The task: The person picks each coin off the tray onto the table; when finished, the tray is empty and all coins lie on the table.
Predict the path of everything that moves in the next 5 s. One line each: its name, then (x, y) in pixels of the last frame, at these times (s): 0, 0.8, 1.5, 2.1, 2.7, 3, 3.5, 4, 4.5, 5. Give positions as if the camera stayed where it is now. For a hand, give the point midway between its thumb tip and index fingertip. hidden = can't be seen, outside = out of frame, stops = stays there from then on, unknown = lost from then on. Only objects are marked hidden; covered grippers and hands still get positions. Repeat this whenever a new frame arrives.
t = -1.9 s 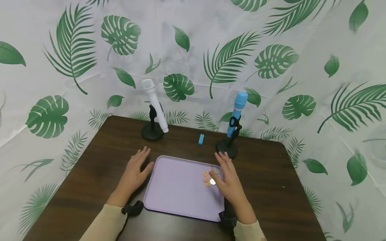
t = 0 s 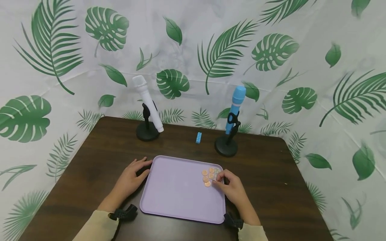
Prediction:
silver coin: (215, 179) (239, 168) (235, 169) (235, 169) (233, 170) hidden hidden hidden hidden (234, 170)
silver coin: hidden (218, 182) (218, 182) (218, 182) (218, 182) (218, 182) (218, 182) (219, 176) (228, 169) (246, 167)
right hand: (216, 182) (241, 171) (239, 170) (240, 169) (234, 170) (225, 172) (221, 173) (219, 176) (231, 168) (249, 164)

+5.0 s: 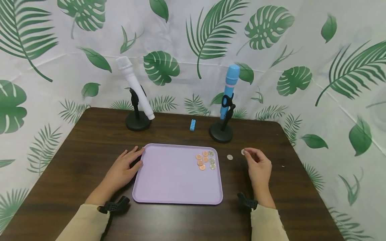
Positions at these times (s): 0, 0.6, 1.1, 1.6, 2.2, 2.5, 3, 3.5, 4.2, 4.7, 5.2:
silver coin: (243, 152) (241, 156) (239, 157) stops
silver coin: (213, 167) (213, 167) (213, 167) (213, 167) (213, 167) (213, 167) (213, 167) (209, 169) (211, 166) (222, 156) (238, 155)
right hand: (246, 149) (244, 154) (241, 157) (241, 159) (244, 157) (242, 154) (216, 165) (212, 170) (214, 167) (223, 156) (242, 153)

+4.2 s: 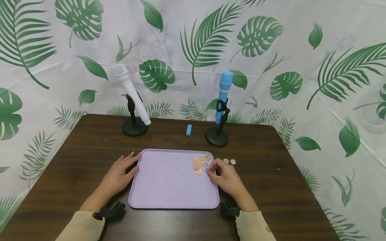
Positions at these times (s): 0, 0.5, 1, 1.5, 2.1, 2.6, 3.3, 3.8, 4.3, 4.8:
silver coin: (207, 170) (218, 160) (234, 158) (242, 159) (240, 162) stops
right hand: (211, 171) (220, 160) (237, 157) (246, 158) (244, 163) (243, 164) (248, 157) (207, 170) (204, 180) (205, 179)

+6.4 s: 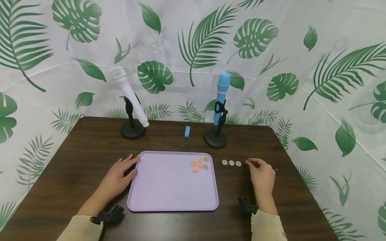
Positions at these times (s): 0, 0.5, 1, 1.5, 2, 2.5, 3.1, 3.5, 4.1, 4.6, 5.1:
silver coin: (206, 167) (206, 167) (206, 167) (206, 167) (206, 167) (206, 167) (206, 173) (207, 174) (215, 167) (243, 161) (254, 164)
right hand: (250, 161) (249, 164) (248, 165) (249, 163) (226, 159) (211, 169) (208, 174) (209, 175) (217, 168) (245, 160) (256, 162)

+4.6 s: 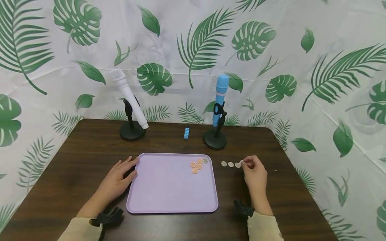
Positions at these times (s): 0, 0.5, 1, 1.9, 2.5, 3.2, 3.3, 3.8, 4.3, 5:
silver coin: (242, 162) (253, 165) (250, 166) stops
copper coin: (200, 167) (200, 167) (200, 167) (200, 167) (200, 167) (200, 171) (201, 173) (202, 176) (204, 178) (222, 164)
right hand: (245, 161) (256, 163) (255, 166) (250, 165) (209, 168) (205, 175) (205, 175) (204, 176) (206, 178) (224, 164)

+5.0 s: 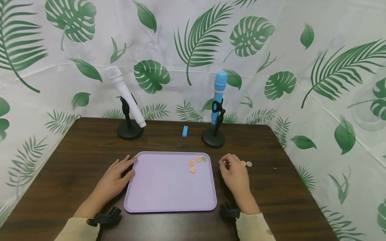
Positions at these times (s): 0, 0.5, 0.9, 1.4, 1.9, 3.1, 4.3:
copper coin: (221, 162) (227, 167) (225, 168) (224, 170) (223, 169) hidden hidden
silver coin: (204, 159) (204, 159) (204, 159) (204, 159) (204, 159) (204, 173) (216, 163)
right hand: (223, 163) (232, 166) (230, 169) (230, 169) (229, 168) (205, 173) (218, 162)

